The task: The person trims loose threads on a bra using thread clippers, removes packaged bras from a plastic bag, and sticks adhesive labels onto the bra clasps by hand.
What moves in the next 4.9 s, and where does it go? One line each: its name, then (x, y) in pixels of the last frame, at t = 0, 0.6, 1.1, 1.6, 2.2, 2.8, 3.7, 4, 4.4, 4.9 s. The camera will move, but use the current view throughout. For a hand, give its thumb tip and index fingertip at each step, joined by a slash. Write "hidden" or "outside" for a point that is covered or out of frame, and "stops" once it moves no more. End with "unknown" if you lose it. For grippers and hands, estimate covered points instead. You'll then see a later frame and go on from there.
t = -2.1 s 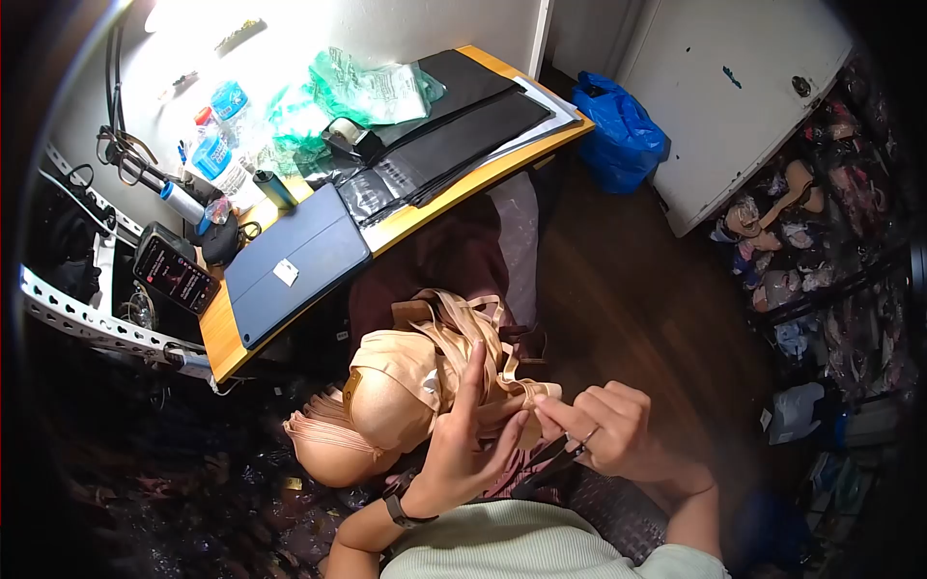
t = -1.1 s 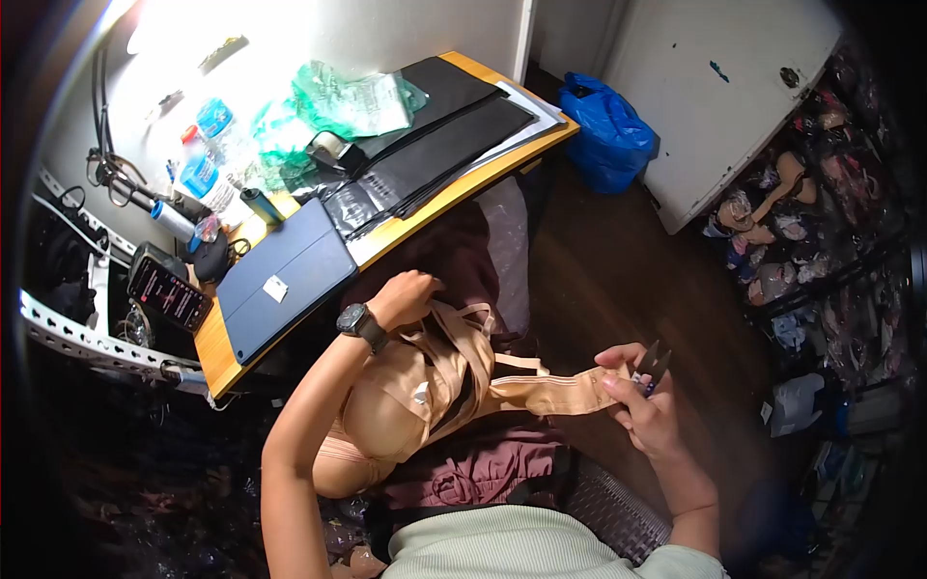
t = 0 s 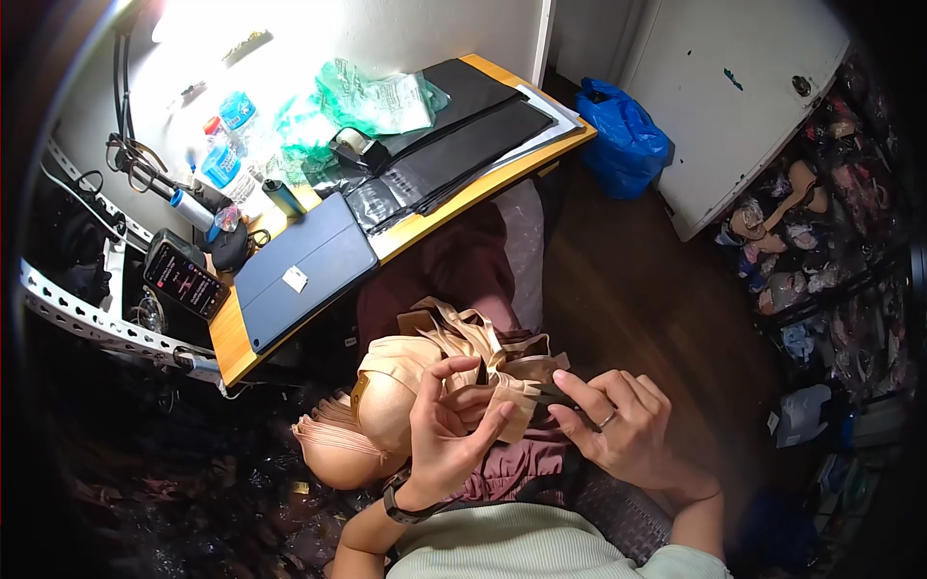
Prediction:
black thread clippers: (552, 394) (554, 453) (597, 424) (551, 418) (555, 410) (589, 444) (602, 383) (544, 394) (570, 408) (560, 422)
left hand: (507, 406)/(474, 359) (523, 421)/(499, 398) (529, 412)/(518, 357) (520, 416)/(508, 358) (526, 425)/(484, 347) (527, 384)/(522, 380) (497, 404)/(493, 372) (502, 407)/(478, 364) (518, 423)/(507, 395) (516, 411)/(502, 358)
right hand: (556, 411)/(563, 377) (547, 436)/(550, 398) (566, 429)/(556, 405) (557, 437)/(558, 403) (554, 425)/(562, 397) (574, 430)/(570, 403) (579, 391)/(598, 343) (549, 413)/(553, 379) (553, 428)/(556, 385) (567, 433)/(570, 390)

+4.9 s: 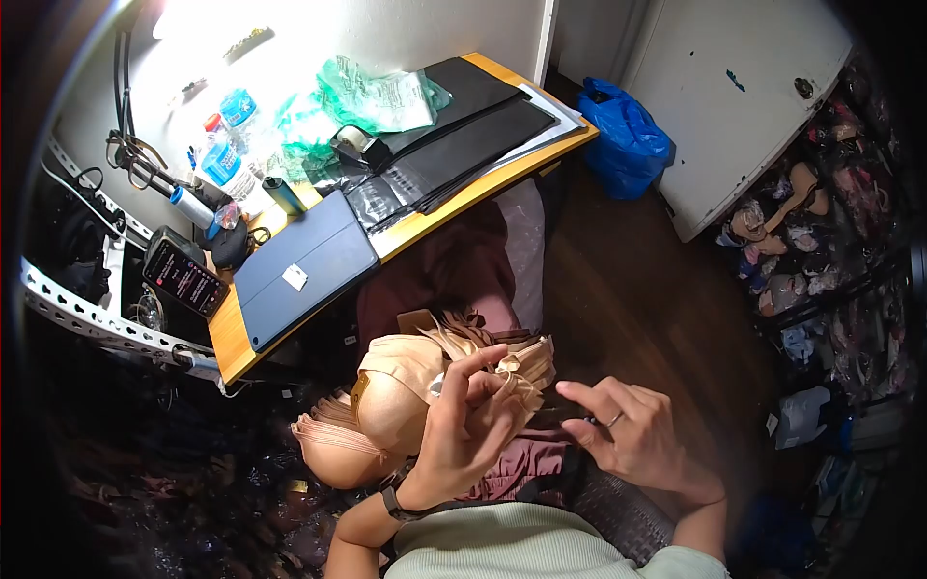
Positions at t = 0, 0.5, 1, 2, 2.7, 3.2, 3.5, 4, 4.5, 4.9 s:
black thread clippers: (558, 414) (548, 421) (543, 408) (674, 386) (659, 394) (538, 405) (536, 412) (581, 412) (542, 426) (554, 425)
stack of beige and brown bras: (420, 382) (421, 383) (420, 384) (418, 394) (424, 403) (415, 387) (417, 389) stops
left hand: (513, 404)/(498, 351) (513, 417)/(500, 354) (516, 425)/(472, 340) (436, 291)/(450, 279) (443, 352)/(433, 329) (499, 419)/(483, 357) (505, 423)/(482, 353) (520, 431)/(530, 379) (509, 415)/(522, 369) (514, 430)/(495, 353)
right hand: (565, 425)/(567, 382) (556, 435)/(553, 403) (551, 424)/(551, 390) (634, 386)/(637, 347) (624, 378)/(635, 351) (544, 424)/(551, 389) (551, 425)/(555, 398) (556, 431)/(561, 385) (550, 437)/(553, 404) (557, 438)/(563, 408)

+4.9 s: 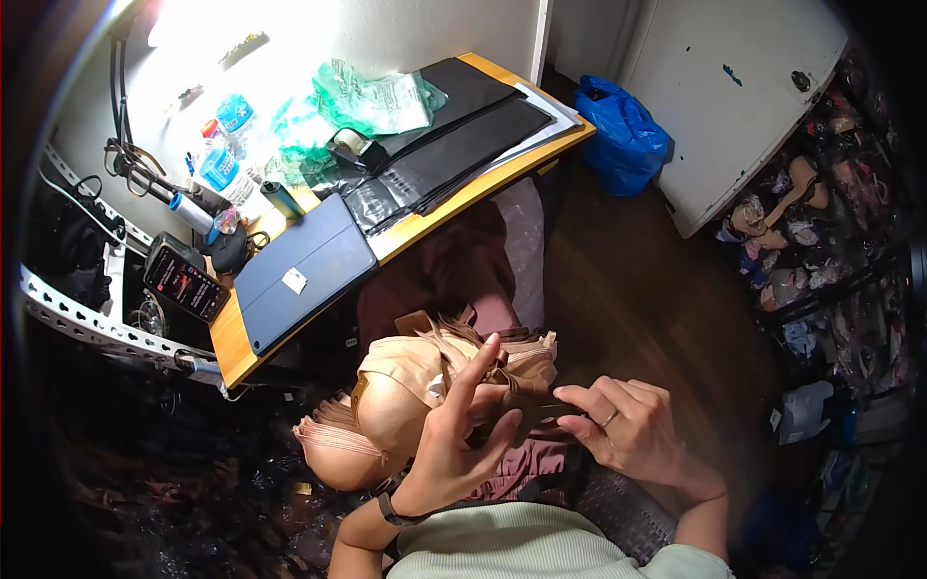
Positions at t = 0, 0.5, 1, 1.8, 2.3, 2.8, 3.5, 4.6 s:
black thread clippers: (555, 411) (549, 400) (541, 448) (653, 376) (648, 385) (563, 392) (578, 415) (545, 418)
left hand: (515, 418)/(492, 342) (525, 422)/(471, 335) (547, 442)/(500, 343) (429, 292)/(445, 278) (416, 301)/(417, 293) (504, 425)/(494, 351) (512, 423)/(496, 367) (512, 408)/(510, 357)
right hand: (559, 424)/(563, 393) (551, 413)/(560, 381) (554, 419)/(551, 400) (621, 358)/(621, 330) (620, 376)/(625, 346) (564, 410)/(576, 366) (547, 442)/(549, 396) (554, 427)/(557, 396)

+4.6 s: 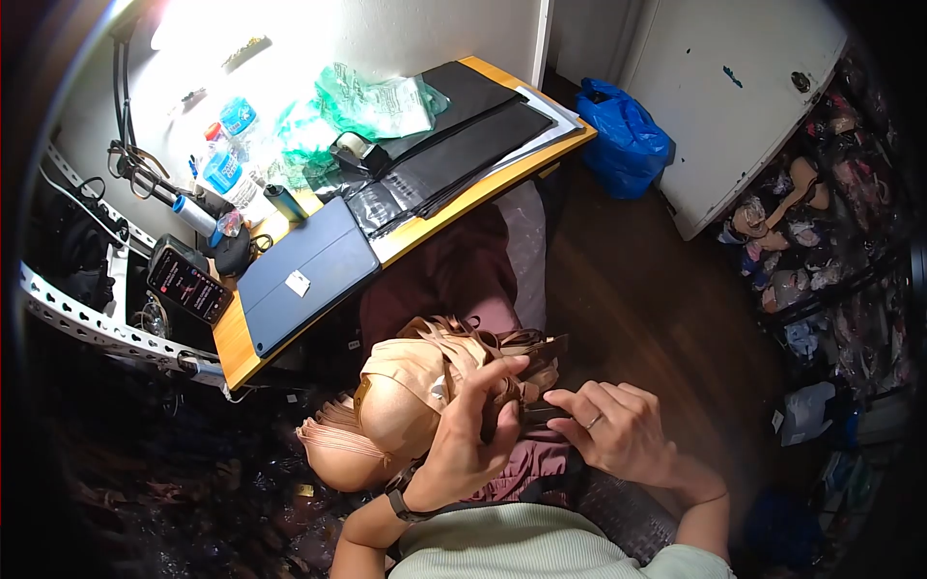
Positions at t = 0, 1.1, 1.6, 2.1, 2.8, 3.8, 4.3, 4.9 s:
black thread clippers: (543, 415) (567, 402) (639, 388) (639, 381) (537, 393) (597, 380) (533, 397) (545, 392)
left hand: (510, 406)/(508, 355) (520, 415)/(469, 330) (429, 304)/(444, 294) (441, 307)/(434, 292) (500, 408)/(468, 344) (554, 381)/(554, 337) (499, 390)/(502, 352) (510, 401)/(489, 331)
right hand: (552, 424)/(555, 393) (551, 420)/(558, 385) (604, 374)/(602, 351) (607, 372)/(609, 356) (549, 408)/(551, 377) (577, 383)/(577, 372) (547, 408)/(545, 375) (548, 406)/(547, 372)

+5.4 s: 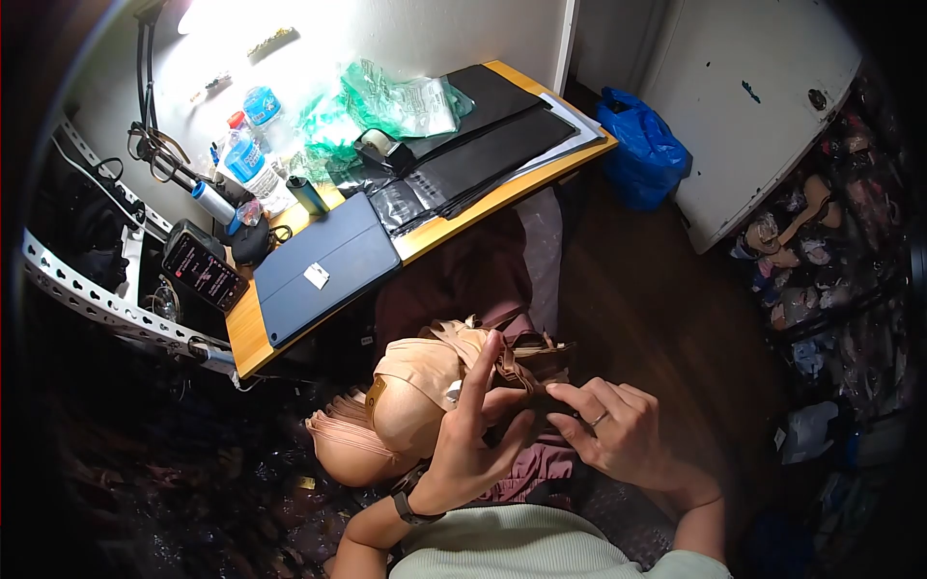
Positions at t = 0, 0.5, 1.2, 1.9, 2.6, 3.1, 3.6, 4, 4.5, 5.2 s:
black thread clippers: (550, 405) (585, 402) (661, 367) (642, 362) (658, 357) (550, 397) (585, 411) (583, 431) (554, 417) (485, 409)
stack of beige and brown bras: (432, 385) (432, 386) (430, 393) (429, 390) (439, 396) (422, 383) (427, 383) (430, 383) (430, 384) (394, 373)
left hand: (528, 419)/(486, 336) (527, 424)/(483, 339) (428, 333)/(450, 323) (444, 335)/(451, 324) (436, 328)/(433, 307) (512, 415)/(487, 351) (515, 421)/(499, 380) (519, 423)/(509, 401) (518, 409)/(504, 358) (440, 413)/(427, 335)
right hand: (553, 420)/(554, 386) (562, 418)/(568, 380) (622, 365)/(623, 346) (605, 365)/(607, 347) (624, 349)/(637, 321) (560, 413)/(566, 381) (559, 436)/(564, 395) (558, 433)/(562, 416) (559, 433)/(560, 397) (497, 427)/(498, 391)

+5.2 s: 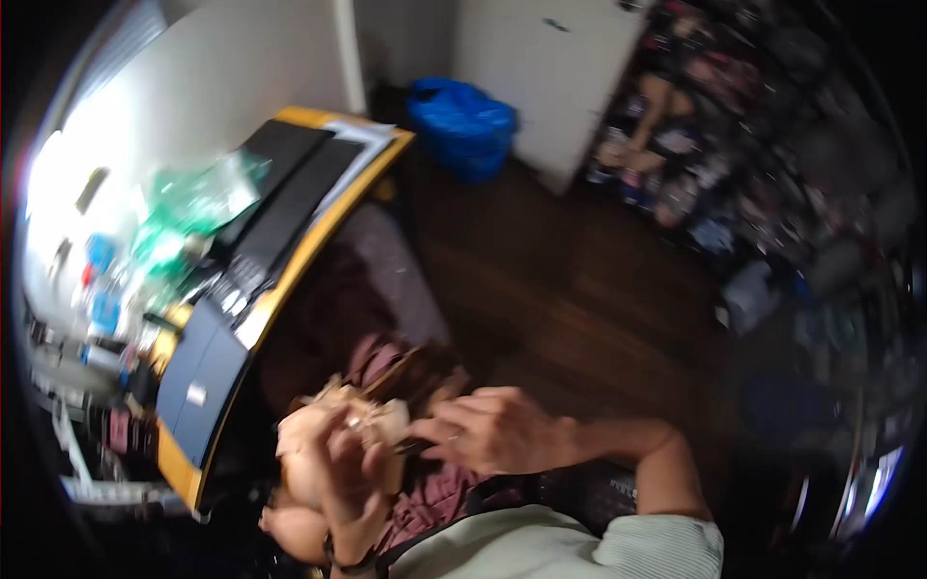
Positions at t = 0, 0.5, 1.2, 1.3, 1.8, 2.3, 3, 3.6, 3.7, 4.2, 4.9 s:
black thread clippers: (413, 446) (418, 401) (469, 403) (472, 426) (534, 327) (523, 330) (422, 395) (462, 439) (469, 443) (448, 400) (441, 412)
stack of beige and brown bras: (319, 449) (313, 432) (328, 427) (328, 426) (343, 429) (338, 431) (310, 440) (317, 440) stops
left hand: (376, 465)/(330, 404) (408, 425)/(328, 367) (419, 416)/(358, 362) (419, 407)/(399, 364) (296, 375)/(302, 356) (300, 349)/(287, 351) (399, 420)/(352, 374) (419, 426)/(378, 414) (427, 426)/(392, 418) (402, 416)/(357, 378) (405, 423)/(347, 370)
right hand: (432, 456)/(416, 426) (433, 413)/(419, 385) (455, 421)/(436, 382) (470, 432)/(436, 394) (499, 327)/(493, 298) (487, 334)/(486, 311) (438, 403)/(420, 377) (449, 433)/(428, 393) (445, 429)/(433, 394) (453, 424)/(439, 380) (452, 422)/(445, 396)

